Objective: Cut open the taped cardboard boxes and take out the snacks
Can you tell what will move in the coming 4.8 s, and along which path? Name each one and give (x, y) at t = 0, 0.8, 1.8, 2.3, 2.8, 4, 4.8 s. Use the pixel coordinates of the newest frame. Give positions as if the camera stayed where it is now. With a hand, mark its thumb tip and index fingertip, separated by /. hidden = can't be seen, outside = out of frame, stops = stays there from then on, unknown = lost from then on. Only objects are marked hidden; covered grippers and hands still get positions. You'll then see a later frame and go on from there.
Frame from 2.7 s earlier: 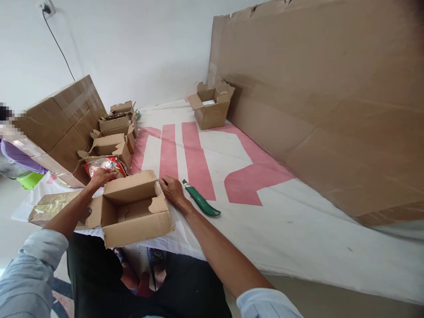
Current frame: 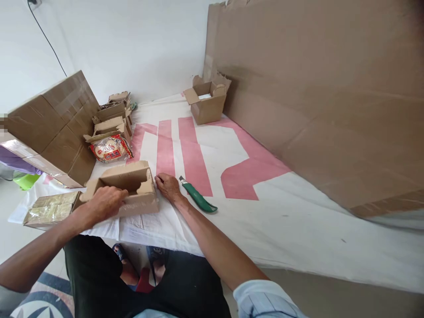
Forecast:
small cardboard box with torn flaps: (125, 188) (107, 160) stops
left hand: (120, 202)/(124, 204) (100, 173)/(103, 164) (133, 217)/(135, 208) (132, 213)/(132, 206) (131, 210)/(131, 204) (125, 201)/(126, 196) (122, 201)/(124, 196)
right hand: (156, 178)/(158, 185) (157, 180)/(160, 186) (162, 182)/(164, 188) (162, 181)/(164, 187) (161, 180)/(161, 184) (224, 221)/(218, 222) (223, 218)/(216, 221)

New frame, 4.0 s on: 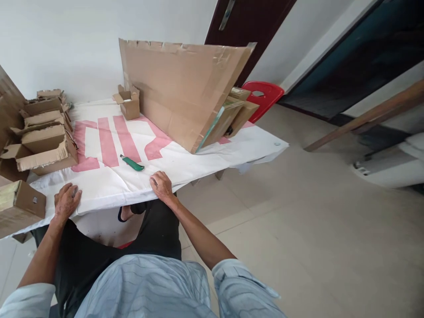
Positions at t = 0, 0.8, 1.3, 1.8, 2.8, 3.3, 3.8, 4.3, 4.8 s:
small cardboard box with yellowish tape: (19, 208) (19, 208) (19, 208) (19, 208) (1, 224) (10, 216) (72, 196) (77, 193) (78, 194)
left hand: (78, 191)/(78, 188) (75, 191)/(76, 188) (77, 195)/(79, 193) (84, 207)/(86, 204) (37, 214)/(22, 205) outside (46, 208)/(39, 199) (42, 203)/(47, 201) (46, 201)/(50, 202)
right hand: (151, 179)/(149, 182) (150, 178)/(148, 181) (148, 178)/(146, 176) (140, 171)/(140, 169) (143, 178)/(142, 176) (141, 178)/(140, 175) (104, 187)/(102, 177) (99, 189)/(98, 176) (100, 189)/(99, 176)

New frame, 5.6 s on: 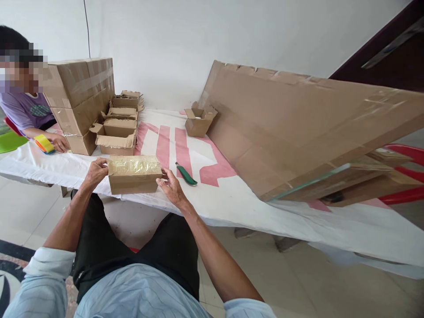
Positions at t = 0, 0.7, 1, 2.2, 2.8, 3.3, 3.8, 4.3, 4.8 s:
green utility knife: (186, 175) (185, 172) (186, 175) (166, 167) (142, 171) (137, 168) (133, 171) (153, 161) (184, 157)
left hand: (116, 167)/(113, 168) (120, 175)/(119, 169) (120, 179)/(122, 170) (118, 185)/(120, 174) (119, 186)/(121, 174) (117, 186)/(121, 173) (117, 185)/(121, 174) (115, 179)/(118, 169) (119, 176)/(121, 168)
right hand: (154, 178)/(155, 167) (182, 176)/(184, 175) (189, 183)/(192, 184) (167, 173)/(166, 173) (145, 174)/(146, 176) (143, 169)/(151, 174) (136, 171)/(146, 174) (156, 161)/(162, 163) (191, 157)/(193, 161)

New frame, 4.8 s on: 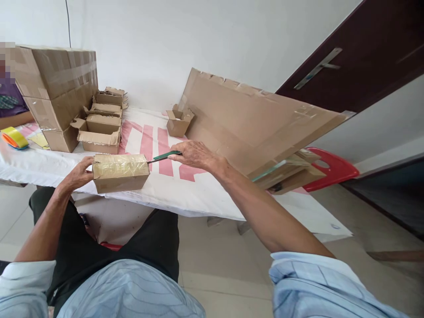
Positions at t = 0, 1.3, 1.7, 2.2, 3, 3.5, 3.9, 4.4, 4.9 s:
green utility knife: (166, 155) (177, 175) stops
red snack bag: hidden (126, 168) (126, 168) (126, 168) (126, 168) (129, 166) (125, 168) (128, 150) (117, 138)
left hand: (103, 174)/(105, 166) (105, 178)/(102, 151) (106, 180)/(104, 154) (106, 175)/(106, 155) (109, 187)/(108, 153) (111, 187)/(107, 153) (110, 183)/(107, 153) (109, 176)/(104, 149) (121, 150)/(118, 142)
right hand: (172, 156)/(173, 159) (133, 179)/(133, 165) (130, 165)/(134, 157) (149, 154)/(145, 149) (147, 168)/(144, 163) (137, 178)/(135, 175) (138, 173)/(136, 177) (144, 149)/(145, 151) (133, 143)/(135, 145)

